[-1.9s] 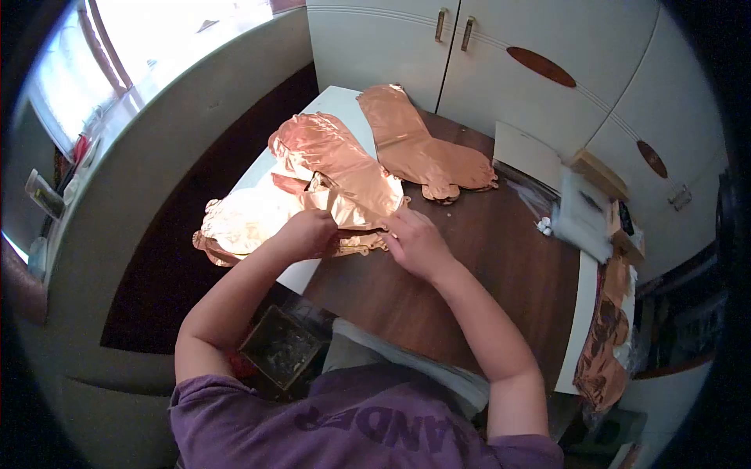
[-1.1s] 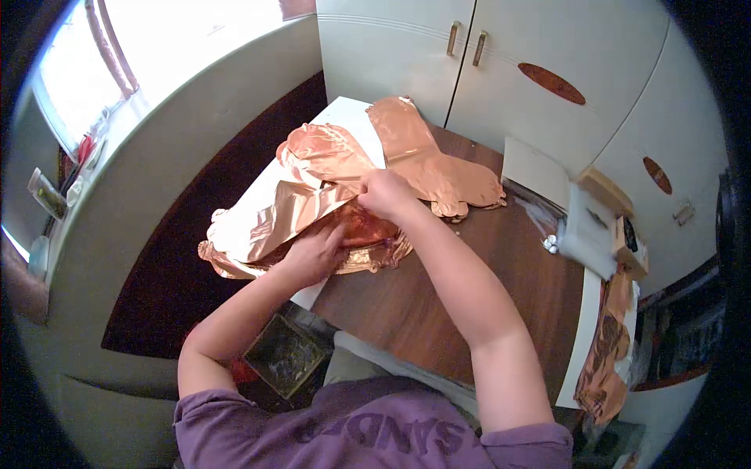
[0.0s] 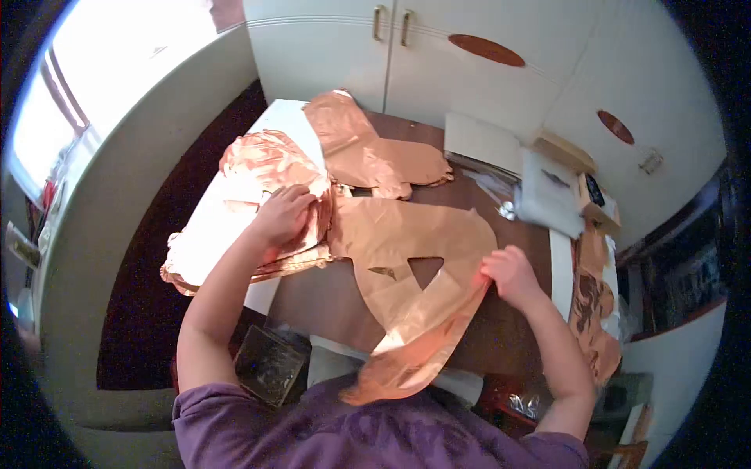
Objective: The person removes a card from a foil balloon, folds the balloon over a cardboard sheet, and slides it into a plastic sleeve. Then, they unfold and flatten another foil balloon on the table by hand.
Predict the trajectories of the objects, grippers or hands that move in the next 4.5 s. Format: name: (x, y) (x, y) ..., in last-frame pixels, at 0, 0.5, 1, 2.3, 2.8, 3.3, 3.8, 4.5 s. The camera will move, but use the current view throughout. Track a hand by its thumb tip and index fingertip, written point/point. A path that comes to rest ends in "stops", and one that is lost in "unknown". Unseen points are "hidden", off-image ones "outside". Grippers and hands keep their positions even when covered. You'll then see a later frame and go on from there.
rose-gold foil letter A balloon: (422, 246) (435, 283) (439, 297) (453, 245) (453, 245) (370, 317) (364, 328) (368, 318)
rose-gold foil balloon with red valve dot: (593, 305) (593, 305) (593, 305) (607, 384) (642, 296) (456, 275) (452, 272) (451, 281)
left hand: (309, 213)/(313, 192) (326, 211)/(321, 188) (412, 303)/(427, 266) (575, 319)/(583, 284) (559, 291)/(567, 258) (402, 294)/(412, 262) (403, 293)/(413, 260) (389, 189)/(385, 186)
right hand: (493, 275)/(484, 271) (481, 341)/(483, 295) (491, 307)/(490, 277) (649, 426)/(655, 424) (649, 284)/(646, 277) (456, 238)/(457, 232) (458, 285)/(468, 253) (426, 197)/(425, 190)

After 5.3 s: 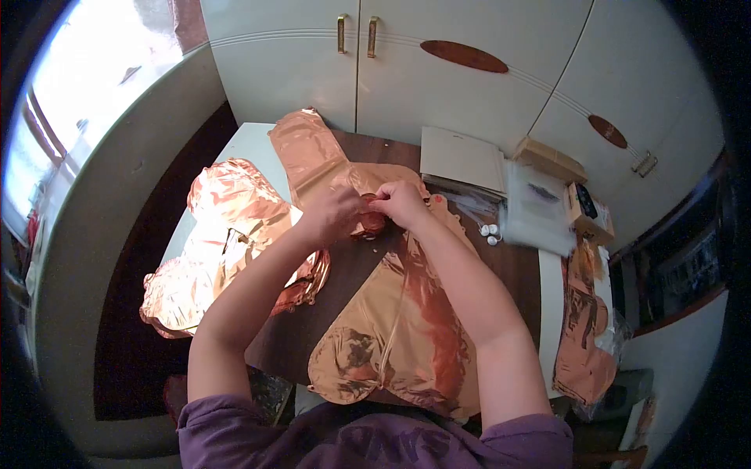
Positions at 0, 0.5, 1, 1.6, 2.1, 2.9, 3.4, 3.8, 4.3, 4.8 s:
rose-gold foil letter A balloon: (350, 352) (350, 352) (350, 352) (350, 352) (350, 352) (350, 352) (348, 385) (351, 386) (350, 386) (357, 389)
rose-gold foil bent letter balloon: (338, 176) (341, 175) (337, 168) (340, 169) (306, 102) (476, 260) (450, 321) (448, 324) (447, 331) (450, 340)
left hand: (357, 218)/(369, 203) (368, 207)/(359, 207) (365, 185)/(361, 185) (360, 198)/(359, 190) (287, 62)/(287, 62) (400, 348)/(428, 330) (397, 378)/(411, 338) (402, 362)/(416, 329) (401, 358)/(421, 325) (402, 353)/(421, 322)
right hand: (371, 204)/(376, 204) (371, 204)/(368, 199) (371, 223)/(375, 199) (367, 218)/(373, 209) (363, 217)/(386, 192) (514, 264)/(503, 243) (458, 408)/(455, 396) (449, 411)/(445, 399) (468, 420)/(457, 422) (481, 405)/(474, 406)

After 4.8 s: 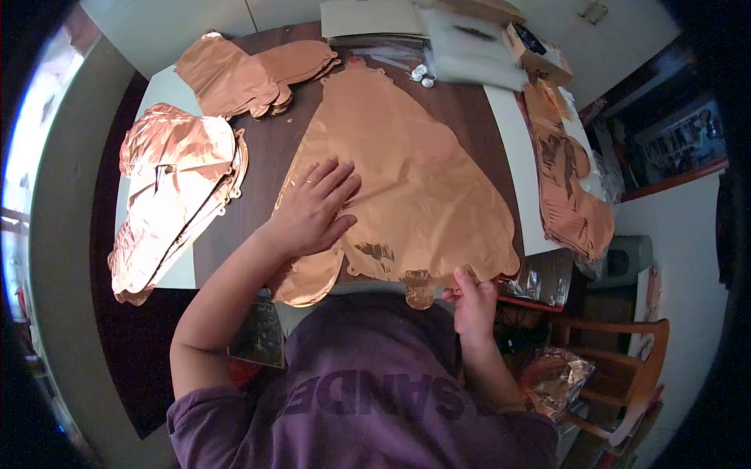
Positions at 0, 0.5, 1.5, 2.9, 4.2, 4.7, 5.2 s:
rose-gold foil letter A balloon: (307, 276) (316, 192) stops
rose-gold foil bent letter balloon: (401, 193) (424, 189) (427, 184) (407, 160) (407, 157) (405, 165) (403, 164)
left hand: (346, 219)/(354, 177) (393, 224)/(407, 198) (395, 226)/(417, 196) (411, 223)/(434, 193) (420, 211)/(438, 180) (417, 229)/(439, 204) (416, 228)/(440, 198)
right hand: (461, 266)/(456, 269) (462, 266)/(455, 266) (468, 261)/(468, 258) (464, 254)/(471, 253) (434, 243)/(440, 203) (447, 281)/(445, 243) (455, 277)/(449, 259)

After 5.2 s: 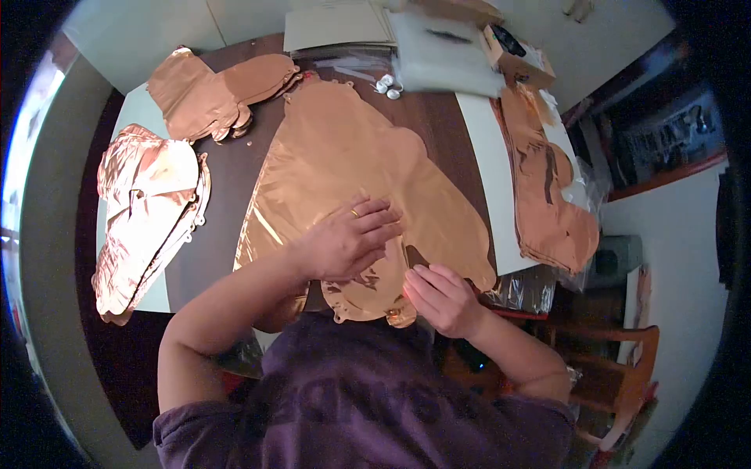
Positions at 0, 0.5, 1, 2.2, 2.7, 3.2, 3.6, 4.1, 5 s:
rose-gold foil letter A balloon: (268, 223) (268, 223) (268, 223) (268, 223) (268, 223) (268, 223) (268, 223) (387, 249) (307, 257)
rose-gold foil bent letter balloon: (361, 188) (355, 187) (348, 185) (328, 208) (326, 201) (329, 198) (332, 199) (344, 203) (314, 126)
left hand: (376, 254)/(401, 223) (340, 237)/(340, 193) (345, 242)/(341, 196) (277, 243)/(270, 191) (278, 239)/(270, 189) (305, 222)/(294, 161) (304, 220)/(294, 158) (345, 245)/(341, 176) (319, 218)/(326, 170)
right hand: (418, 304)/(411, 286) (428, 247)/(422, 218) (376, 159)/(376, 146) (364, 200)/(355, 160) (372, 187)/(368, 148) (368, 188)/(365, 148) (364, 189)/(363, 146) (382, 180)/(394, 147) (370, 214)/(371, 186)

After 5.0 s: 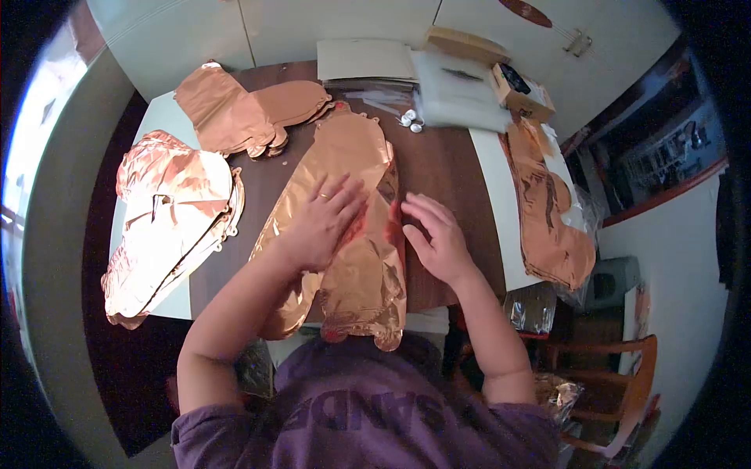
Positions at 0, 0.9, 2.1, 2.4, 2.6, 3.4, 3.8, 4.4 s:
rose-gold foil letter A balloon: (358, 264) (342, 255) (347, 242) (334, 252) (319, 243) (350, 247) (358, 241) (354, 225)
rose-gold foil bent letter balloon: (352, 152) (344, 161) (346, 135) (341, 149) stops
left hand: (351, 236)/(361, 193) (330, 243)/(316, 190) (383, 176)/(387, 154) (324, 193)/(319, 162) (256, 319)/(248, 324) (324, 261)/(305, 215) (352, 265)/(332, 211) (328, 214)/(308, 168)
right hand: (401, 233)/(402, 209) (380, 239)/(381, 193) (382, 287)/(379, 237) (391, 262)/(384, 220) (387, 227)/(381, 190) (386, 234)/(377, 198) (387, 230)/(377, 196) (346, 313)/(333, 287)

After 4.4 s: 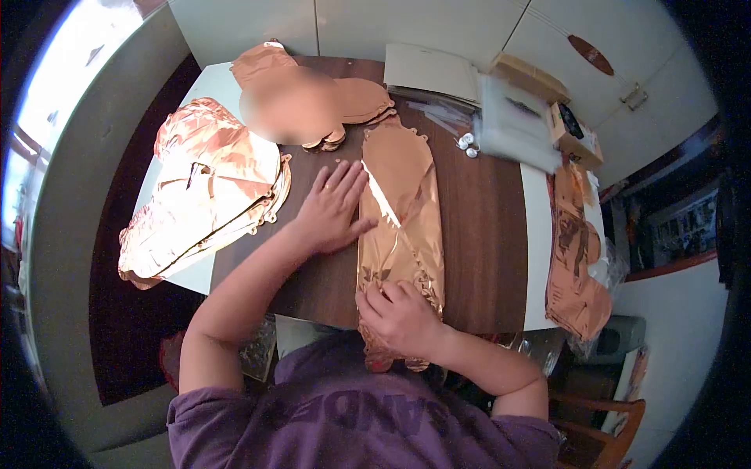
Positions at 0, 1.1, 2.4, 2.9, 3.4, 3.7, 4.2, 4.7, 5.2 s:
rose-gold foil letter A balloon: (401, 240) (400, 232) (412, 233) (408, 216) (383, 238) (403, 250) stops
rose-gold foil bent letter balloon: (399, 155) (402, 157) (400, 149) (396, 145) (376, 154) (388, 160) (392, 154) (380, 131) (384, 133)
left hand: (372, 221)/(361, 171) (387, 240)/(373, 185) (400, 267)/(390, 211) (393, 261)/(389, 209) (355, 267)/(361, 234) (377, 277)/(382, 238) (382, 286)/(387, 234) (381, 289)/(390, 238) (374, 289)/(387, 240)
right hand: (370, 322)/(364, 296) (392, 277)/(389, 249) (458, 149)/(460, 145) (438, 98)/(439, 90) (401, 264)/(405, 230) (423, 281)/(429, 240) (435, 227)/(434, 200) (370, 147)/(411, 110) (375, 148)/(414, 112)

